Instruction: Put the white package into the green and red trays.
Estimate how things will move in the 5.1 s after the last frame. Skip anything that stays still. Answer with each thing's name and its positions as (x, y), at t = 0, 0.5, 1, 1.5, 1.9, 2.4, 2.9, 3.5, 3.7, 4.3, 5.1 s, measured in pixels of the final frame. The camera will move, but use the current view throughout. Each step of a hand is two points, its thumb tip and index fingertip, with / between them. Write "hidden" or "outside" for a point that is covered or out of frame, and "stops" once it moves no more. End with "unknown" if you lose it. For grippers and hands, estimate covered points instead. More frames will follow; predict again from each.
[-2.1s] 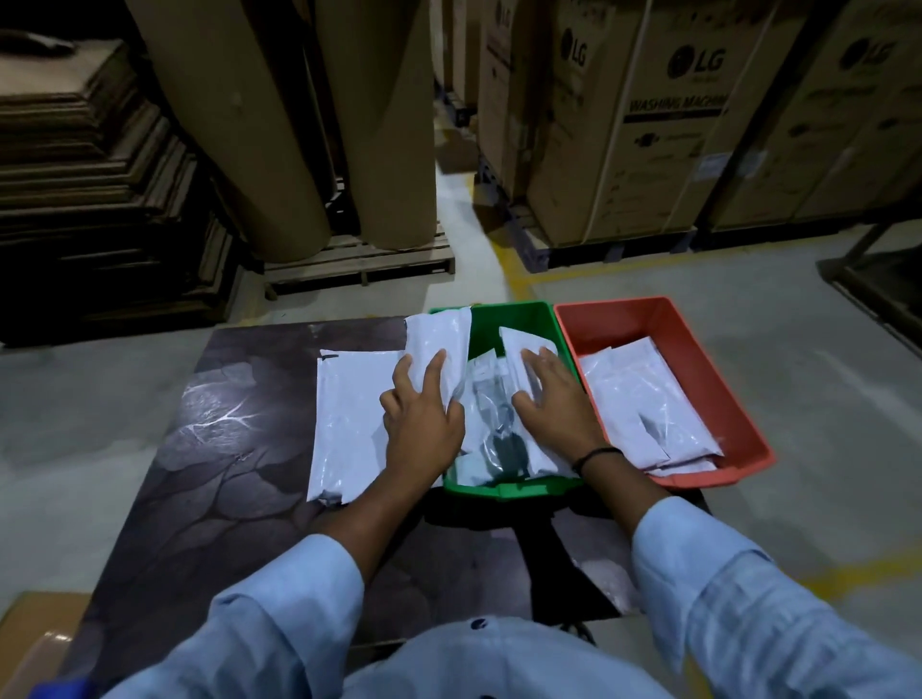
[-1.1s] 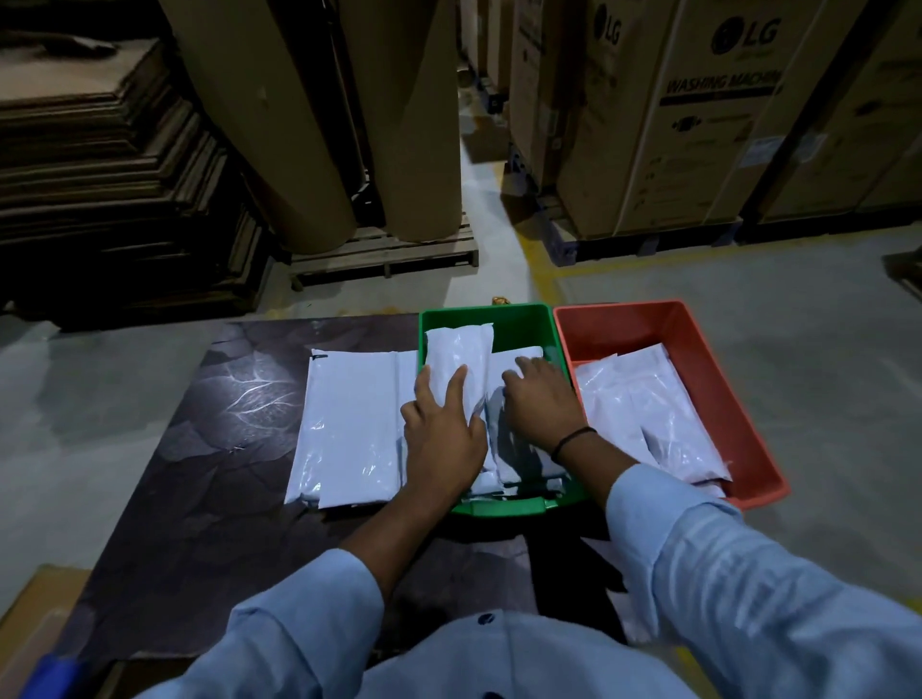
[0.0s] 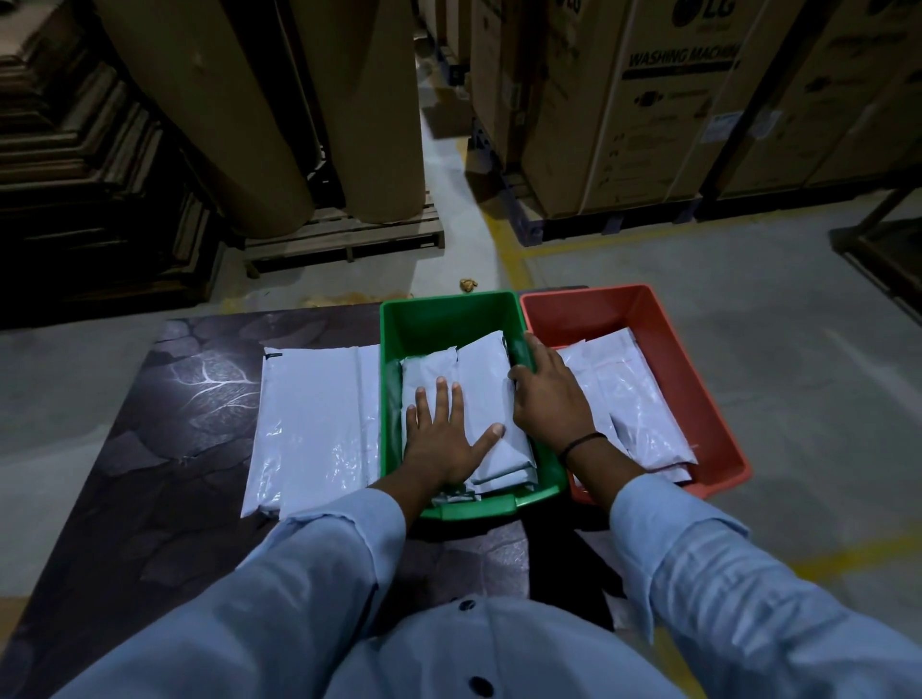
white package with black-marked edge: (284, 429) (284, 429) (284, 429) (284, 429) (284, 429) (293, 416) (295, 414) (252, 373) (295, 365) (484, 370) (576, 375)
white plastic package: hidden hidden hidden (297, 428) (316, 420) (319, 404) (366, 369) (388, 369) (406, 367) (579, 375) (623, 397)
left hand: (496, 427)/(454, 385) (478, 403)/(453, 372) (305, 398)/(306, 365) (267, 431)/(261, 397) (283, 440)/(269, 396) (304, 439)/(265, 392) (304, 421)/(279, 369) (248, 367)/(220, 322) (293, 351)/(269, 304) (481, 352)/(470, 300) (583, 355)/(558, 309)
right hand: (522, 389)/(519, 381) (522, 389)/(520, 381) (429, 371)/(428, 350) (298, 421)/(307, 382) (282, 422)/(320, 375) (313, 392)/(318, 358) (363, 352)/(367, 323) (382, 357)/(385, 325) (407, 356)/(406, 319) (578, 363)/(579, 329) (610, 419)/(608, 376)

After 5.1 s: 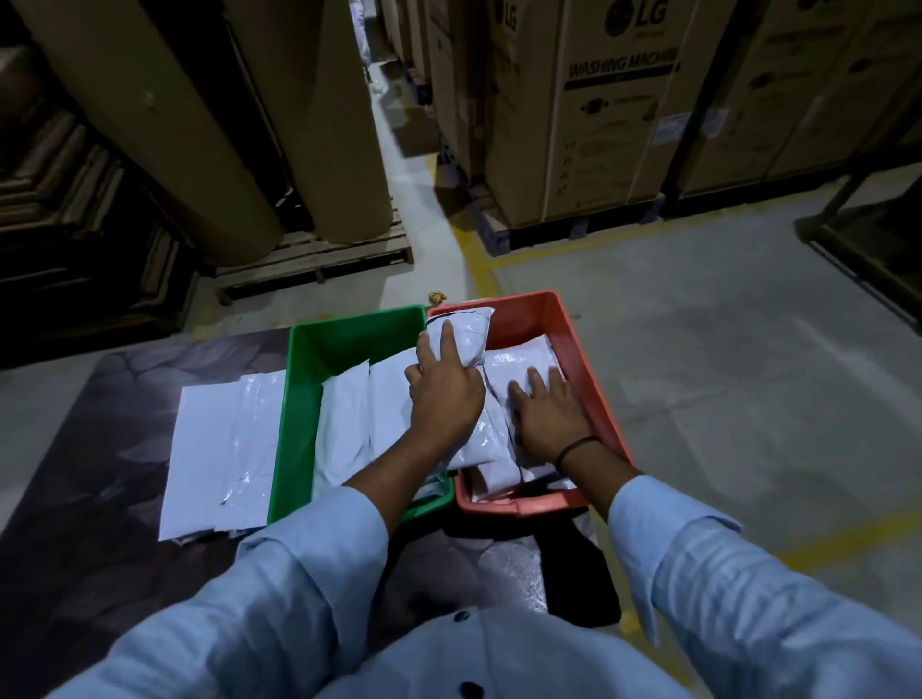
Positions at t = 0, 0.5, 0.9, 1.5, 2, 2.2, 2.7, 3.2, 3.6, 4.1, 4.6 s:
white package with black-marked edge: (468, 386) (483, 387) (486, 406) stops
white plastic package: (202, 458) (202, 458) (202, 458) (202, 458) (202, 458) (202, 458) (202, 458) (202, 458) (202, 458) (202, 458) (179, 462)
left hand: (467, 366)/(444, 322) (488, 367)/(460, 327) (537, 397)/(496, 360) (536, 409)/(493, 374) (529, 400)/(497, 366) (504, 383)/(483, 347) (337, 372)/(319, 343) (209, 424)/(203, 395) (219, 462)/(212, 425) (189, 486)/(178, 442) (198, 482)/(171, 429)
right hand: (517, 427)/(518, 384) (539, 375)/(538, 359) (568, 376)/(557, 356) (564, 380)/(555, 366) (563, 381)/(553, 362) (548, 369)/(540, 347) (412, 364)/(408, 327) (278, 392)/(273, 354) (229, 439)/(240, 387) (217, 469)/(237, 416) (222, 448)/(239, 414)

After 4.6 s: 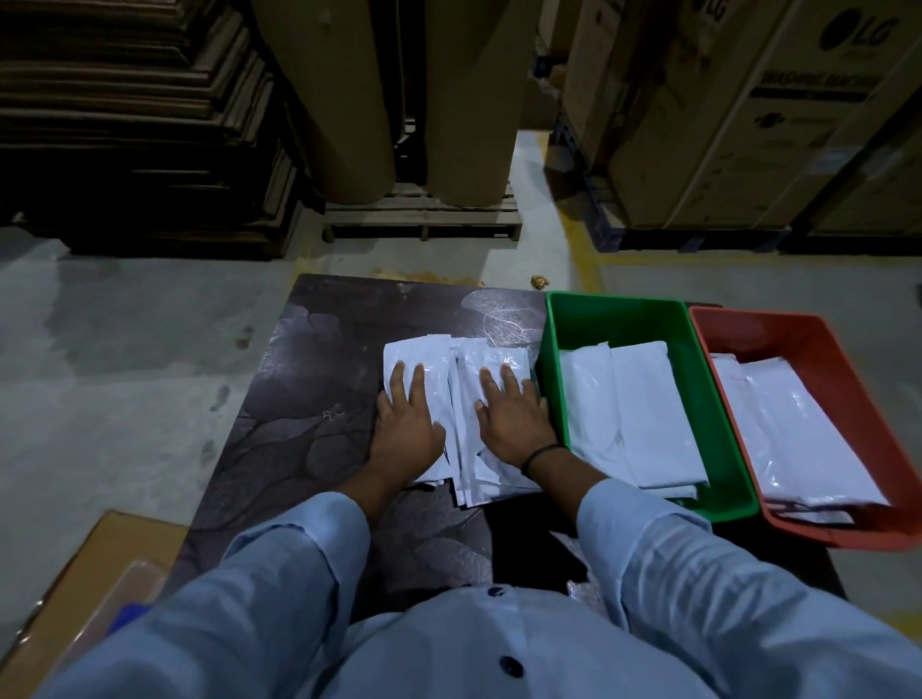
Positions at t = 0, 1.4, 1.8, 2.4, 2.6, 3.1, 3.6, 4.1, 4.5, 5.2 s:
white plastic package: (418, 404) (554, 345) (597, 368) (616, 379) (625, 381) (611, 404) (603, 410) stops
white plastic package: (498, 418) (619, 357) (665, 402) (655, 409) (665, 409) (670, 420) stops
left hand: (439, 428)/(418, 370) (568, 355)/(546, 305) (607, 377)/(588, 326) (630, 385)/(610, 336) (640, 386)/(619, 340) (654, 408)/(617, 364) (648, 417)/(613, 375) (554, 340)/(556, 308) (422, 391)/(406, 361) (435, 401)/(403, 358)
right hand: (479, 402)/(487, 370) (615, 328)/(611, 302) (651, 377)/(653, 353) (631, 413)/(634, 378) (644, 401)/(640, 374) (687, 406)/(677, 378) (683, 406)/(675, 381) (625, 369)/(624, 340) (530, 377)/(526, 347) (467, 423)/(485, 378)

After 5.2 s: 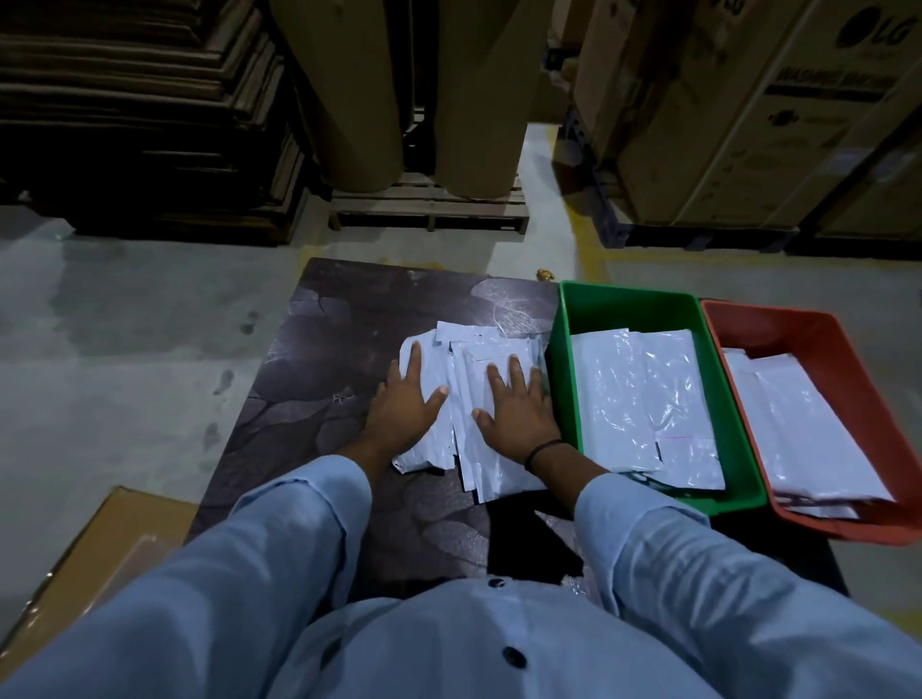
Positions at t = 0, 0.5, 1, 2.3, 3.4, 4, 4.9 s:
crumpled white plastic package: (422, 404) (419, 407) (414, 389) (751, 370) (771, 396) (787, 407) (773, 421)
white plastic package: (503, 418) (501, 417) (500, 390) (813, 427) (811, 427) (831, 430) (831, 430)
left hand: (446, 386)/(414, 342) (431, 394)/(415, 342) (424, 375)/(404, 323) (773, 351)/(750, 288) (791, 377)/(762, 320) (813, 398)/(792, 342) (818, 411)/(759, 365)
right hand: (477, 409)/(496, 364) (484, 407)/(492, 369) (489, 368)/(490, 336) (785, 415)/(783, 380) (806, 461)/(786, 435) (858, 436)/(845, 413) (859, 434)/(845, 425)

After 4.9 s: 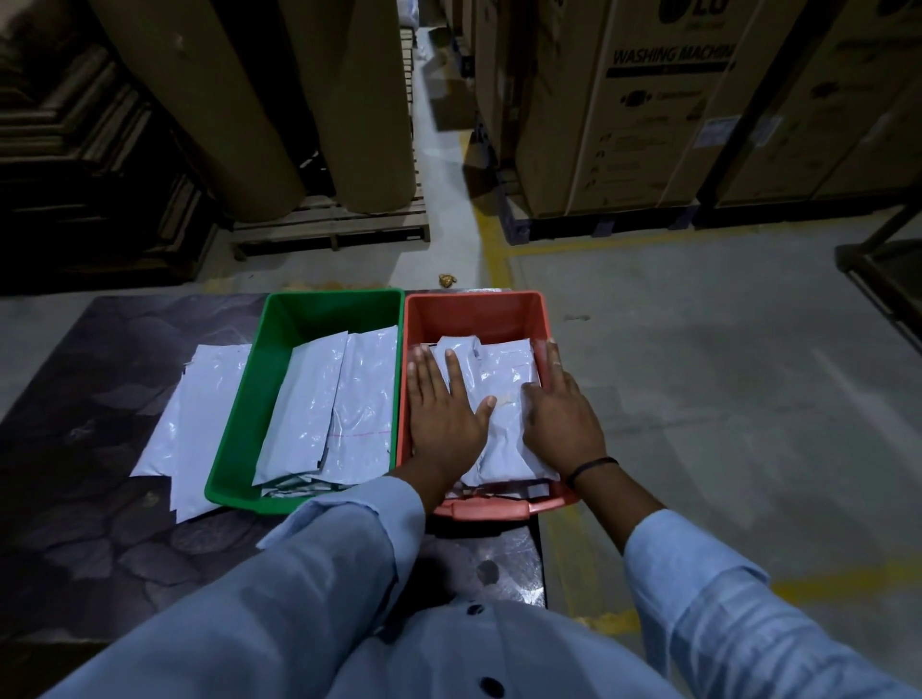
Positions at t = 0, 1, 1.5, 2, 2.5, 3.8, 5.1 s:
white plastic package: (206, 428) (206, 428) (206, 428) (206, 428) (194, 430) (212, 319) (338, 391)
white plastic package: (158, 435) (158, 435) (158, 435) (158, 435) (158, 435) (148, 413) (231, 355)
left hand: (490, 393)/(443, 354) (389, 375)/(374, 340) (176, 386)/(179, 362) (144, 448)/(154, 415) (139, 473)/(153, 430) (138, 401)/(130, 363) (232, 351)/(219, 302)
right hand: (535, 411)/(529, 403) (482, 392)/(476, 358) (313, 386)/(309, 356) (174, 421)/(180, 388) (188, 453)/(187, 406) (203, 332)/(213, 297) (318, 391)/(349, 361)

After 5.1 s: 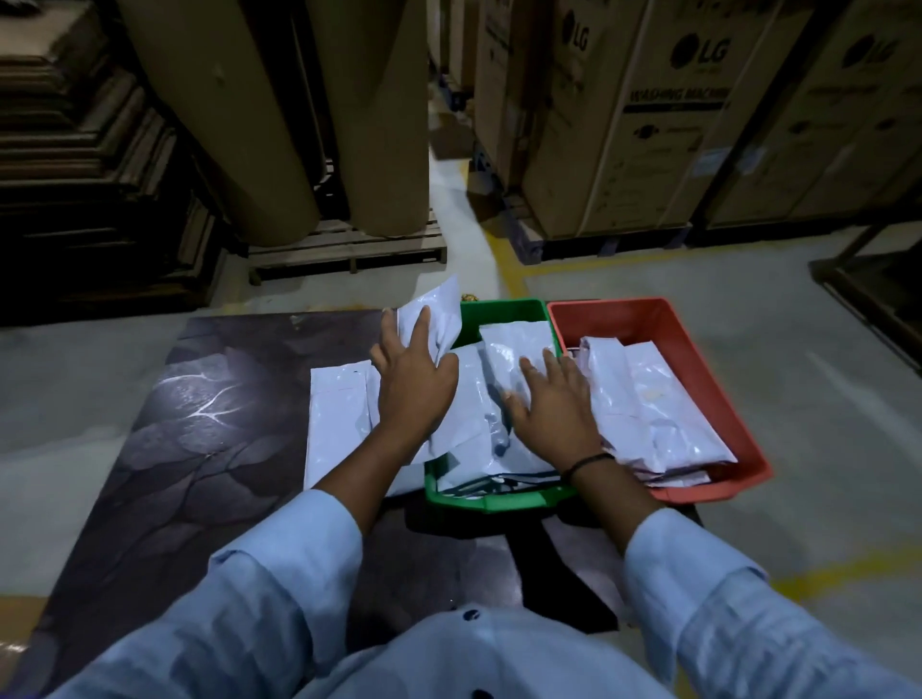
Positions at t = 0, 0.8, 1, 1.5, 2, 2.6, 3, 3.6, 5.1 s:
white plastic package: (428, 360) (459, 396) (480, 415) (473, 416) stops
white plastic package: (339, 425) (339, 425) (339, 425) (339, 425) (339, 425) (339, 425) (339, 425) (339, 425) (287, 344)
white plastic package: (399, 440) (399, 440) (399, 440) (399, 440) (399, 440) (399, 440) (399, 440) (399, 440) (351, 345)
left hand: (444, 354)/(424, 308) (463, 385)/(447, 339) (494, 400)/(482, 357) (512, 414)/(481, 374) (512, 416)/(478, 376) (489, 383)/(467, 344) (383, 371)/(367, 339) (341, 461)/(332, 425) (310, 370)/(288, 333)
right hand: (514, 391)/(527, 363) (496, 406)/(509, 371) (523, 390)/(520, 366) (546, 408)/(541, 387) (546, 429)/(541, 409) (524, 405)/(521, 381) (467, 382)/(462, 350) (369, 413)/(366, 392) (339, 335)/(350, 289)

